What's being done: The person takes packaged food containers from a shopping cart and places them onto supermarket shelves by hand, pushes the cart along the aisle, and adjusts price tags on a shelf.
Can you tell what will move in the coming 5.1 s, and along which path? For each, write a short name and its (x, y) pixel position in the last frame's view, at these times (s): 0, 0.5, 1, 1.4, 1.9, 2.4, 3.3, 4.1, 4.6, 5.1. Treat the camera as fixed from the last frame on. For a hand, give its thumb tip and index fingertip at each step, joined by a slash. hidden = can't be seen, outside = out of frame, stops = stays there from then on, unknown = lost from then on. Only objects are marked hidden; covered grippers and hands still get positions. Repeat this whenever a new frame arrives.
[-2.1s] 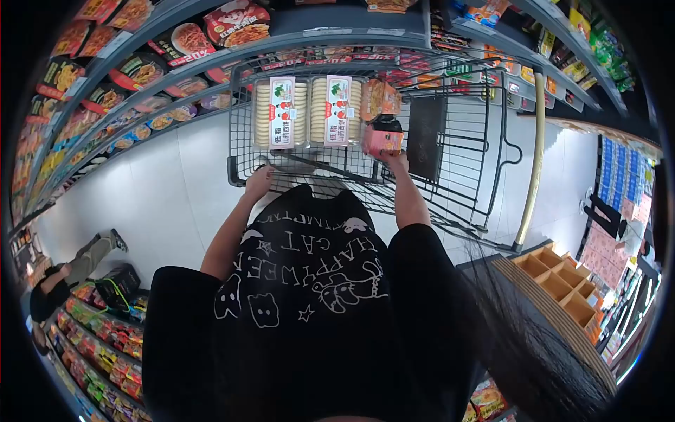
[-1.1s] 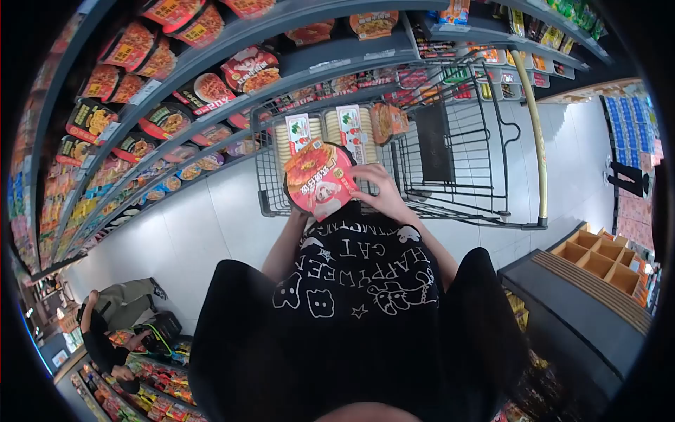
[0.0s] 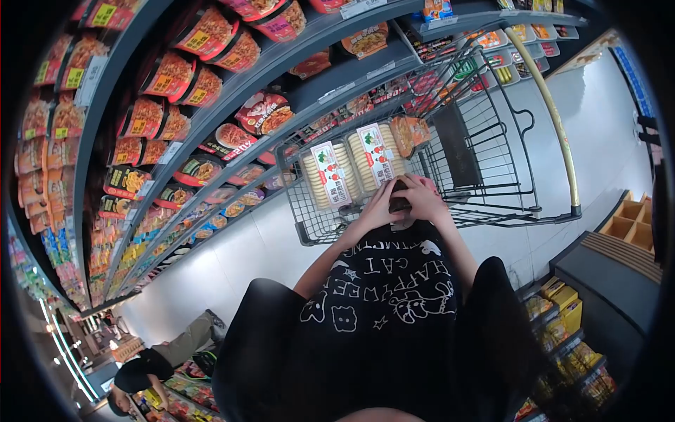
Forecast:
wire shopping cart: (422, 153) (422, 153) (425, 164) (423, 163) (425, 162) (429, 167) (418, 155) stops
red-pink instant noodle bowl: (408, 198) (374, 163) (379, 170) (349, 144) (311, 70) (317, 75) stops
orange instant noodle bowl: (409, 134) (409, 134) (409, 134) (409, 134) (409, 134) (409, 134) (414, 140) (424, 169) (429, 174) (431, 186)
left hand: (402, 215)/(394, 177) (368, 149)/(358, 142) (374, 177)/(351, 157) (335, 164)/(318, 155) (299, 84)/(286, 79) (298, 90)/(286, 83) (357, 206)/(357, 200) (373, 208)/(373, 201) (372, 206)/(371, 198) (372, 212)/(371, 203)
right hand: (407, 208)/(395, 192) (409, 163)/(419, 158) (387, 194)/(393, 192) (399, 199)/(401, 195) (406, 199)/(409, 195) (409, 198)/(412, 193) (421, 148)/(428, 127) (418, 177)/(435, 154) (430, 157)/(436, 149) (424, 177)/(434, 166)

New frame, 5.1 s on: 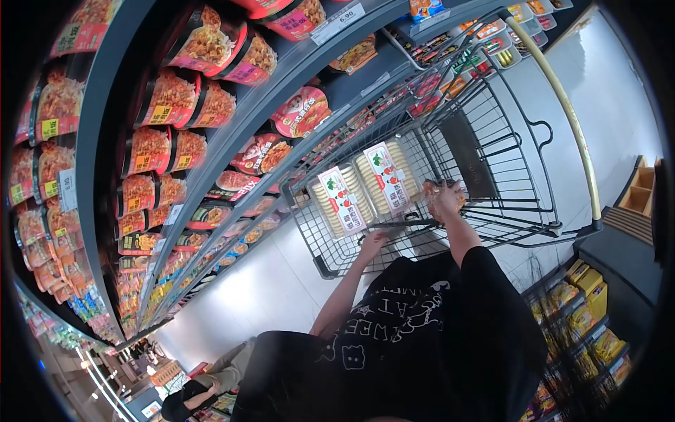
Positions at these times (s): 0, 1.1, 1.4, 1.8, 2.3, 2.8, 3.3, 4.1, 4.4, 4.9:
wire shopping cart: (427, 177) (435, 182) (444, 176) (444, 185) (448, 193) (449, 190) (469, 201) (522, 209) (553, 189) (592, 152)
orange instant noodle bowl: (444, 198) (443, 206) (418, 223) (367, 117) (367, 67) stops
left hand: (385, 239)/(384, 230) (403, 226)/(398, 209) (402, 224)/(396, 190) (369, 135)/(356, 93) (376, 65)/(358, 36) (396, 241)/(392, 231) (349, 277)/(332, 271) (413, 287)/(401, 275) (457, 275)/(450, 264) (511, 222)/(507, 216)
right hand: (436, 193)/(445, 179) (451, 200)/(454, 194) (447, 227)/(451, 205) (439, 246)/(445, 227) (443, 239)/(450, 225) (436, 249)/(444, 237) (453, 281)/(459, 262) (529, 266)/(531, 265) (564, 239)/(565, 240) (608, 197)/(605, 200)

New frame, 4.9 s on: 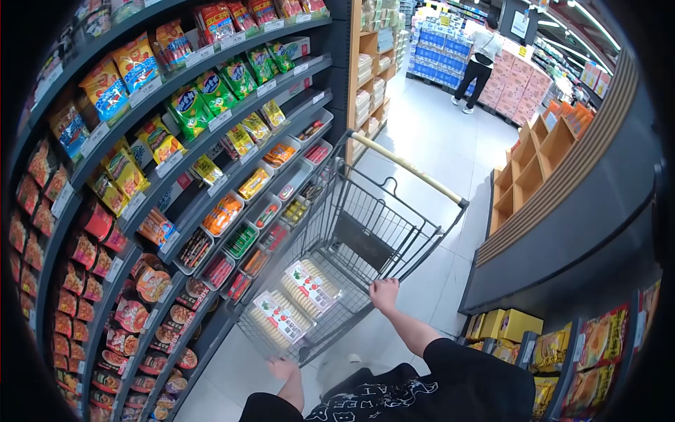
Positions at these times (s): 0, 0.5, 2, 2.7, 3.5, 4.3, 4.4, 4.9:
wire shopping cart: (337, 258) (360, 212) (407, 128) (417, 112) (416, 101) (417, 87) stops
clear box of yam biscuits: (310, 288) (310, 288) (310, 288) (310, 288) (310, 288) (400, 113) (401, 114) (407, 111)
left hand: (282, 359)/(274, 357) (302, 307)/(299, 305) (388, 174)/(385, 169) (404, 145)/(401, 141) (420, 119)/(415, 118) (423, 111)/(418, 110) stops
right hand: (374, 284)/(376, 288) (394, 231)/(395, 235) (436, 132)/(437, 135) (443, 113)/(445, 116) (441, 111)/(442, 113) (410, 105)/(411, 101) (411, 105)/(409, 103) (420, 99)/(419, 97)

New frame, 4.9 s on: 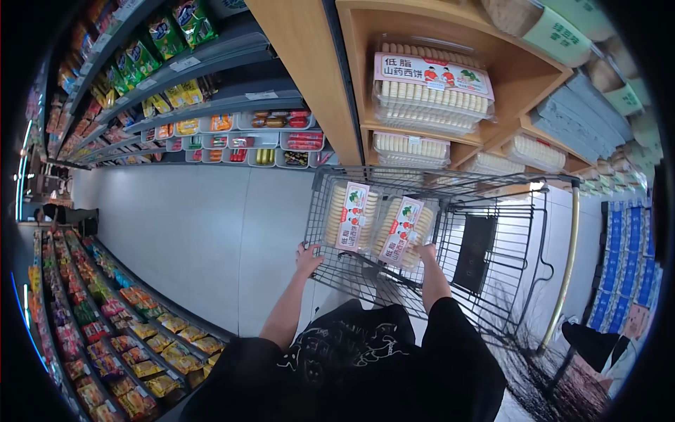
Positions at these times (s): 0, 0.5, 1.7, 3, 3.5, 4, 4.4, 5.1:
wire shopping cart: (427, 241) (442, 246) (442, 246) (442, 246) (447, 248) (464, 263) (464, 263) (445, 268)
clear box of yam biscuits: (403, 231) (418, 260) (443, 57) (439, 52) stops
clear box of yam biscuits: (351, 215) (351, 215) (354, 212) (356, 211) (356, 213) (353, 223) (375, 222) (426, 199)
left hand: (322, 258)/(318, 246) (380, 264)/(372, 254) (345, 238)/(350, 234) (338, 227)/(345, 234) (328, 235)/(328, 234) (291, 235)/(296, 241) (328, 231)/(336, 234) (349, 295)/(349, 290)
right hand: (413, 248)/(429, 246) (428, 271)/(431, 275) (436, 63)/(440, 70) (422, 296)/(418, 294) (413, 286)/(411, 284) (387, 268)/(394, 245) (402, 265)/(424, 256) (449, 233)/(459, 238)

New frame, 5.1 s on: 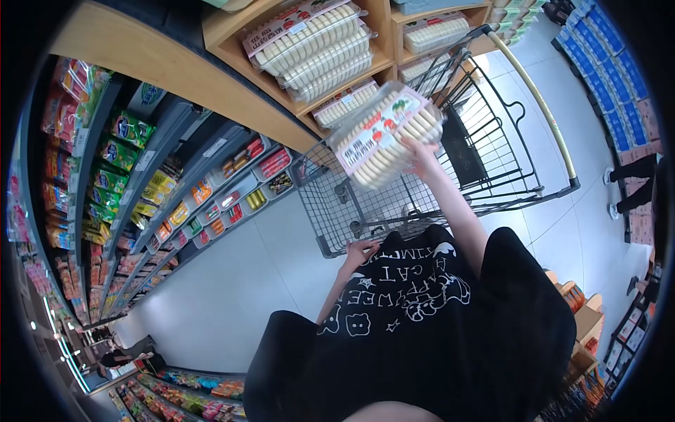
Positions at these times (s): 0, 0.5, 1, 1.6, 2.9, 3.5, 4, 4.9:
wire shopping cart: (427, 169) (419, 165) (414, 161) (422, 161) (425, 158) (436, 159) (426, 174) (408, 215)
clear box of yam biscuits: (385, 135) (354, 111) (350, 105) stops
left hand: (378, 247)/(377, 244) (373, 248)/(377, 251) (375, 253)/(376, 252) (377, 257)/(378, 255) (322, 113)/(321, 120) (341, 145)/(329, 136) (333, 175)/(321, 152) (315, 215)/(297, 187)
right hand: (402, 139)/(421, 140) (352, 102)/(387, 123) (348, 85)/(354, 95) (360, 90)/(379, 99) (365, 87)/(378, 87) (432, 231)/(438, 233) (420, 233)/(428, 238) (383, 281)/(400, 273)

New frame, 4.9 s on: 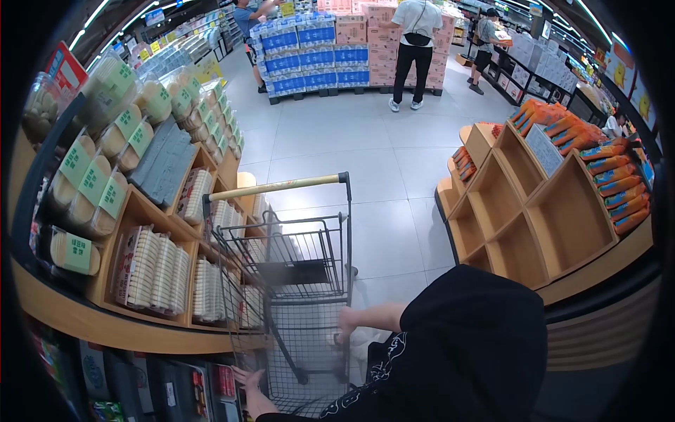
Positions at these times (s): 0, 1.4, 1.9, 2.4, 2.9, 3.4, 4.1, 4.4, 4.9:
wire shopping cart: (295, 295) outside outside outside outside outside outside outside outside
left hand: (264, 371)/(231, 367) outside outside outside outside outside outside outside outside
right hand: (344, 344)/(348, 326) outside outside outside outside outside (342, 409)/(339, 408) (347, 407)/(343, 406) outside

